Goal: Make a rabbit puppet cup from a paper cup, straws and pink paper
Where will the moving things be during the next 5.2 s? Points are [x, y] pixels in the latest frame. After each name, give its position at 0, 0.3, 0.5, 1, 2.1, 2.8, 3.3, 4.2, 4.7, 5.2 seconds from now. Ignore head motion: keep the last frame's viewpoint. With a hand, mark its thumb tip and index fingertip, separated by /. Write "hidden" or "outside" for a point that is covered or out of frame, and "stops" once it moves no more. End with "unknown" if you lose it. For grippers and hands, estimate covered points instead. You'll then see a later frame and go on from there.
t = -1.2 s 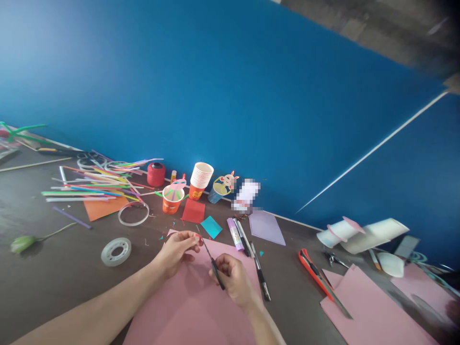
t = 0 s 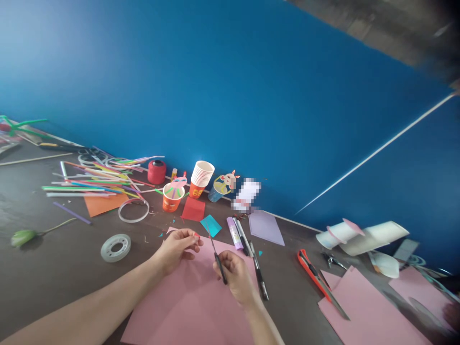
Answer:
right hand: [211, 263]/[218, 266] [211, 269]/[220, 268] [209, 272]/[218, 271] [209, 269]/[216, 271] [209, 271]/[216, 271] [209, 274]/[218, 271] [210, 273]/[218, 271] stops

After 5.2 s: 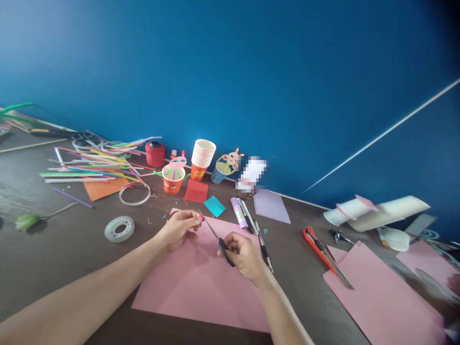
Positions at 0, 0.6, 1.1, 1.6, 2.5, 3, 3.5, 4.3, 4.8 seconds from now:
right hand: [217, 251]/[224, 248] [217, 250]/[224, 249] [219, 254]/[226, 250] [220, 253]/[226, 250] [219, 250]/[227, 249] [220, 249]/[228, 249] [227, 249]/[228, 254] stops

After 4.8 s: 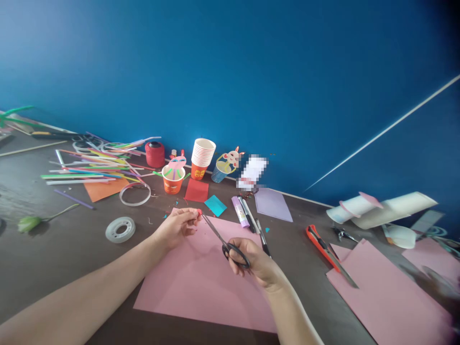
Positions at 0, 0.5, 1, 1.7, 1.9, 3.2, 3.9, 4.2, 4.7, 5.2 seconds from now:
black-handled scissors: [224, 242] [226, 243] [227, 244] [285, 227] [283, 231] [283, 235] stops
small red paper circle: [199, 212] [204, 219] [204, 220] [204, 219] [204, 218] [212, 227] [217, 233] stops
small red paper circle: hidden hidden hidden hidden hidden [208, 227] [214, 230] stops
left hand: [199, 212]/[200, 214] [205, 219]/[204, 224] [206, 221]/[205, 226] [204, 218]/[202, 222] [204, 217]/[202, 221] [210, 225]/[211, 222] [207, 238]/[216, 238] [207, 241]/[217, 236] [200, 242]/[214, 236] [200, 242]/[212, 238]
right hand: [228, 249]/[230, 254] [234, 248]/[230, 256] [232, 248]/[233, 255] [284, 232]/[290, 236] [284, 237]/[291, 239] [218, 228]/[215, 232] [224, 231]/[218, 236] [228, 230]/[225, 234] [226, 231]/[224, 235] [230, 228]/[226, 227]

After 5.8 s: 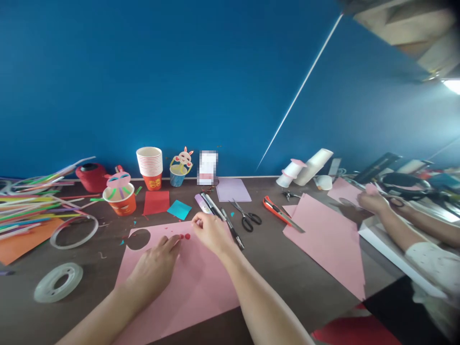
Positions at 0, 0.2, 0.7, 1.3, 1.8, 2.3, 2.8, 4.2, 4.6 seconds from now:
white marker pen: [215, 206] [215, 206] [215, 206] [216, 208] [226, 200] [185, 234] [186, 240] [191, 236] [190, 237]
black and silver pen: [233, 230] [233, 230] [235, 223] [238, 224] stops
white marker cap: hidden hidden hidden hidden [209, 195] [171, 251] [171, 255] [170, 248] [173, 254]
left hand: [169, 253]/[182, 244] [174, 253]/[184, 244] [181, 267]/[188, 266] [188, 271]/[194, 266] [185, 264]/[192, 242] [177, 250]/[180, 252] [179, 255]/[185, 255] [178, 249]/[179, 253] [180, 253]/[180, 261]
right hand: [197, 224]/[193, 225] [221, 200]/[218, 202] [238, 228]/[236, 219] [225, 221]/[225, 219] [247, 204]/[245, 202] [194, 221]/[190, 218] [183, 237]/[178, 243] [186, 236]/[181, 236] [185, 236]/[181, 243]

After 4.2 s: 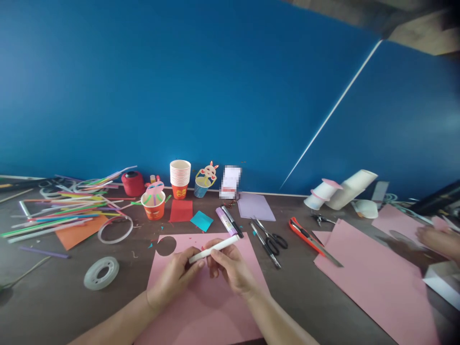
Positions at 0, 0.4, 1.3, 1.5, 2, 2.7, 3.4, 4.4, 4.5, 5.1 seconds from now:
white marker pen: [215, 249] [214, 250] [219, 248] [221, 247] [222, 248] [254, 229] [225, 235] [224, 236] [226, 236] [219, 237]
white marker cap: [195, 258] [198, 265] [204, 261] [207, 260] [207, 260] [199, 264] [212, 277] [205, 266] stops
left hand: [203, 260]/[203, 265] [204, 265]/[203, 273] [205, 265]/[204, 274] [205, 265]/[205, 276] [208, 264]/[205, 279] [205, 266]/[197, 284] [207, 277]/[212, 277] [202, 266]/[208, 260] stops
right hand: [213, 249]/[206, 248] [211, 248]/[206, 254] [216, 246]/[211, 255] [216, 245]/[211, 256] [217, 245]/[214, 258] [246, 227]/[242, 237] [220, 235]/[216, 238] [217, 237]/[212, 239] [219, 236]/[214, 239] [213, 238]/[211, 241]

